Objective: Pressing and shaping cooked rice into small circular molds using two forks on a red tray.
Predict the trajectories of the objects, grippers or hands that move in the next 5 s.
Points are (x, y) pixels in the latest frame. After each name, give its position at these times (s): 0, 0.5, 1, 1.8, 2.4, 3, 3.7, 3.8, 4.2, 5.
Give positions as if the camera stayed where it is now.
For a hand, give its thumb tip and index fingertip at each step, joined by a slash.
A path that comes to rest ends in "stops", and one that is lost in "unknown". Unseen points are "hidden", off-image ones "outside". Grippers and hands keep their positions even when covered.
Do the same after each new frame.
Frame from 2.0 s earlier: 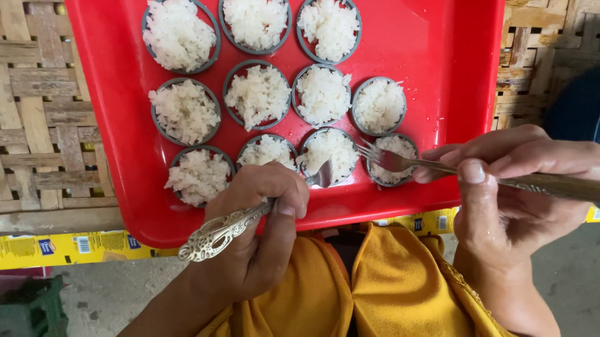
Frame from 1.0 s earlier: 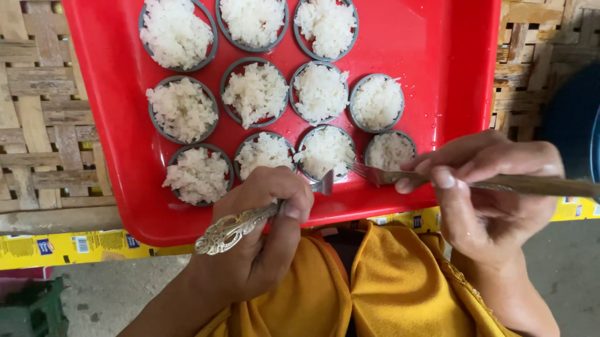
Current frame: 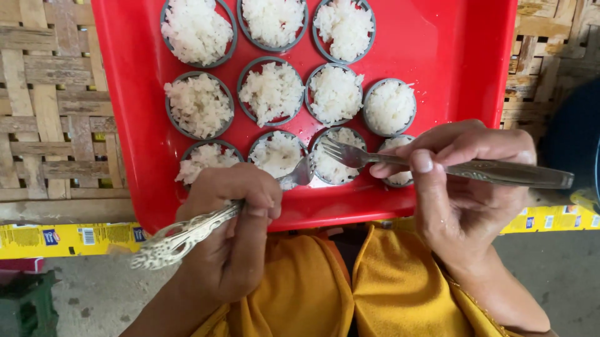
fork with ornate openwork handle: (223, 214) (149, 231) (164, 232) (174, 234) (151, 242) (155, 245) (162, 243) (163, 240) (150, 253) (159, 239)
fork with plain solid handle: (450, 168) (433, 168) (410, 155) (406, 148) (399, 140) (381, 144) (370, 158) (390, 158) (381, 150) (410, 160)
left hand: (258, 196)/(262, 206) (191, 201)/(185, 211) (196, 211)/(201, 220) (211, 212)/(215, 217) (188, 215)/(190, 221) (187, 222)/(190, 233) (195, 220)/(197, 228) (194, 215)/(199, 225) (189, 227)/(188, 235) (191, 217)/(200, 224)
right hand: (422, 147)/(455, 154) (402, 155)/(432, 153) (384, 146)/(414, 143) (379, 136)/(410, 135) (378, 126)/(413, 131) (358, 132)/(385, 133) (343, 151)/(366, 151) (365, 150)/(396, 146) (357, 144)/(384, 140) (385, 152)/(421, 144)

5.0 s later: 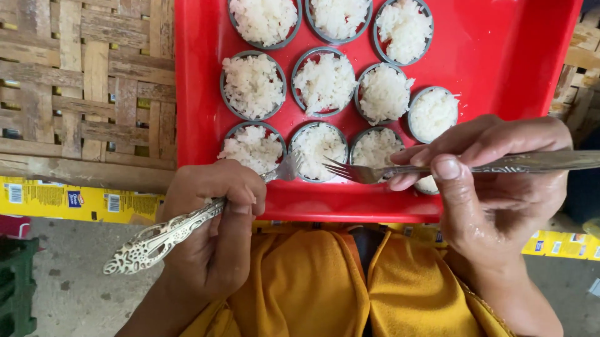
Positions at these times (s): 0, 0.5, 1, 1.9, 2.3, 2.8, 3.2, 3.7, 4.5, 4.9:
fork with ornate openwork handle: (204, 213) (222, 234) (208, 251) (174, 244) (198, 232) (208, 237) (193, 196) (206, 209) (157, 164) (162, 190)
fork with plain solid handle: (469, 166) (454, 153) (434, 175) (426, 162) (419, 164) (416, 153) (468, 137) (462, 131) (428, 100) (410, 86)
left hand: (239, 195)/(245, 204) (256, 214)/(264, 223) (248, 228)/(246, 244) (215, 219)/(213, 239) (232, 212)/(235, 218) (237, 210)/(239, 227) (223, 172)/(222, 184) (241, 188)/(245, 199) (190, 140)/(186, 154) (195, 168)/(203, 178)
right hand: (442, 155)/(485, 151) (431, 143)/(463, 142) (404, 168)/(432, 173) (400, 152)/(429, 153) (396, 154)/(423, 151) (387, 144)/(414, 145) (458, 115)/(495, 125) (434, 112)/(474, 114) (402, 80)/(437, 85) (384, 69)/(417, 73)

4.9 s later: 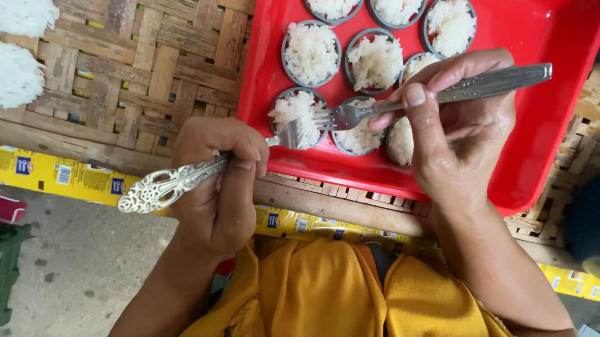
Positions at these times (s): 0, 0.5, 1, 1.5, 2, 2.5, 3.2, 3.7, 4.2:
fork with ornate openwork handle: (211, 166) (201, 168) (226, 173) (190, 180) (185, 161) (192, 163) (177, 178) (180, 173) (174, 188)
fork with plain solid handle: (436, 95) (422, 105) (422, 106) (443, 95) (436, 95) (424, 77) (400, 73) (388, 75) (391, 77)
left hand: (240, 150)/(248, 159) (229, 150)/(235, 164) (254, 159)/(262, 170) (223, 158)/(221, 173) (211, 141)/(216, 152) (220, 144)/(222, 153) (202, 154)/(208, 168) (204, 152)/(210, 162) (205, 161)/(206, 180)
right hand: (413, 79)/(443, 84) (397, 93)/(428, 94) (400, 94)/(429, 95) (421, 76)/(457, 79) (410, 79)/(442, 80) (402, 56)/(431, 60) (374, 59)/(401, 61) (362, 63)/(388, 65) (367, 62)/(392, 63)

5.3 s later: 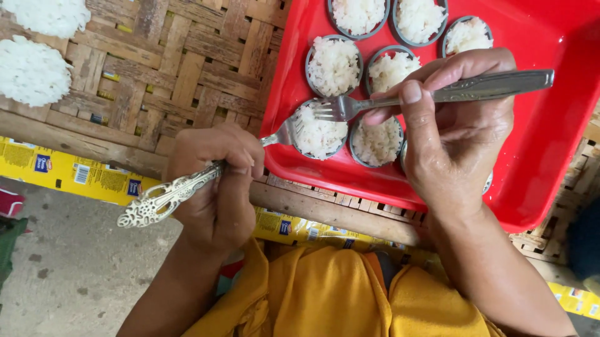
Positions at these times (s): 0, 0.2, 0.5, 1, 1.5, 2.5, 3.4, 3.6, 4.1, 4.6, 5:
fork with ornate openwork handle: (208, 173) (202, 170) (200, 178) (201, 170) (200, 168) (214, 187) (198, 177) (196, 173) (207, 107) (249, 58) (246, 58)
fork with plain solid handle: (434, 95) (444, 98) (422, 96) (454, 105) (417, 127) (411, 137) (468, 116) (462, 114) (537, 41) (516, 29) (540, 29)
left hand: (237, 152)/(239, 166) (230, 150)/(232, 163) (231, 156)/(230, 170) (230, 149)/(232, 164) (227, 148)/(228, 163) (245, 169)/(248, 183) (228, 158)/(225, 172) (224, 151)/(225, 166) (246, 89)/(242, 101) (277, 56)/(289, 64) (271, 55)/(283, 64)
right hand: (412, 80)/(435, 83) (425, 77)/(452, 83) (401, 81)/(429, 84) (428, 87)/(460, 94) (391, 117)/(415, 118) (381, 132)/(399, 135) (448, 100)/(477, 105) (440, 101)/(468, 104) (530, 14)/(553, 21) (494, 8)/(526, 16) (524, 7)/(560, 9)

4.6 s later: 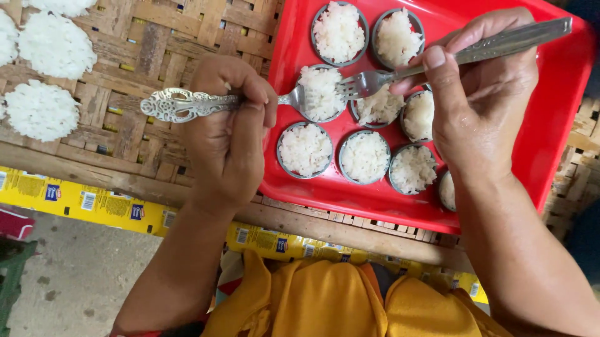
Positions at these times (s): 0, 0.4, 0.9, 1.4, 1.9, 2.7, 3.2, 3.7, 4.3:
fork with ornate openwork handle: (225, 101) (223, 101) (215, 111) (246, 109) (221, 110) (214, 99) (214, 100) (202, 110) (215, 98)
fork with plain solid handle: (455, 58) (472, 57) (448, 64) (475, 60) (470, 61) (432, 44) (441, 46) (422, 51) (452, 46)
left hand: (249, 97)/(257, 103) (245, 97)/(253, 104) (243, 103)/(245, 108) (271, 103)/(278, 112) (250, 100)/(255, 108) (234, 93)/(240, 98) (237, 94)/(242, 98) (231, 95)/(231, 107) (238, 89)/(243, 96)
right hand: (433, 43)/(460, 47) (455, 41)/(485, 41) (427, 52)/(455, 55) (460, 41)/(491, 47) (449, 42)/(481, 48) (411, 31)/(438, 34) (419, 31)/(446, 32) (402, 37)/(427, 37) (431, 31)/(460, 33)

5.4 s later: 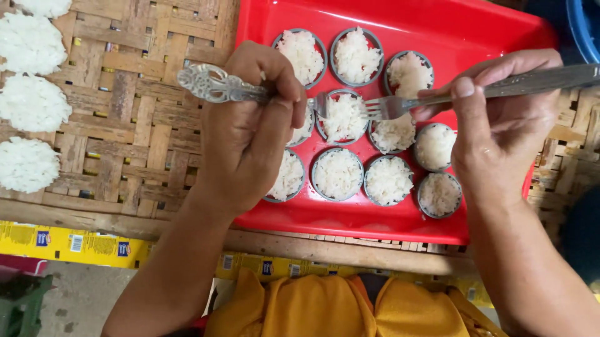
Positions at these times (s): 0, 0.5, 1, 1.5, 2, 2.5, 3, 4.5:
fork with ornate openwork handle: (253, 94) (271, 100) (263, 108) (266, 106) (260, 105) (259, 108) (258, 110) (294, 126)
fork with plain solid handle: (484, 90) (458, 92) (453, 93) (468, 97) (452, 100) (453, 114) (431, 124) (487, 113)
left hand: (282, 93)/(291, 98) (289, 97)/(299, 110) (288, 104)/(294, 114) (286, 105)/(297, 115) (284, 102)/(293, 111) (283, 110)/(292, 115) (287, 109)/(292, 119) (315, 126)/(322, 142)
right hand: (463, 76)/(488, 77) (443, 78)/(470, 82) (436, 82)/(461, 85) (450, 82)/(482, 82) (434, 90)/(458, 90) (436, 104)/(462, 104) (412, 121)/(433, 117) (467, 92)/(494, 94)

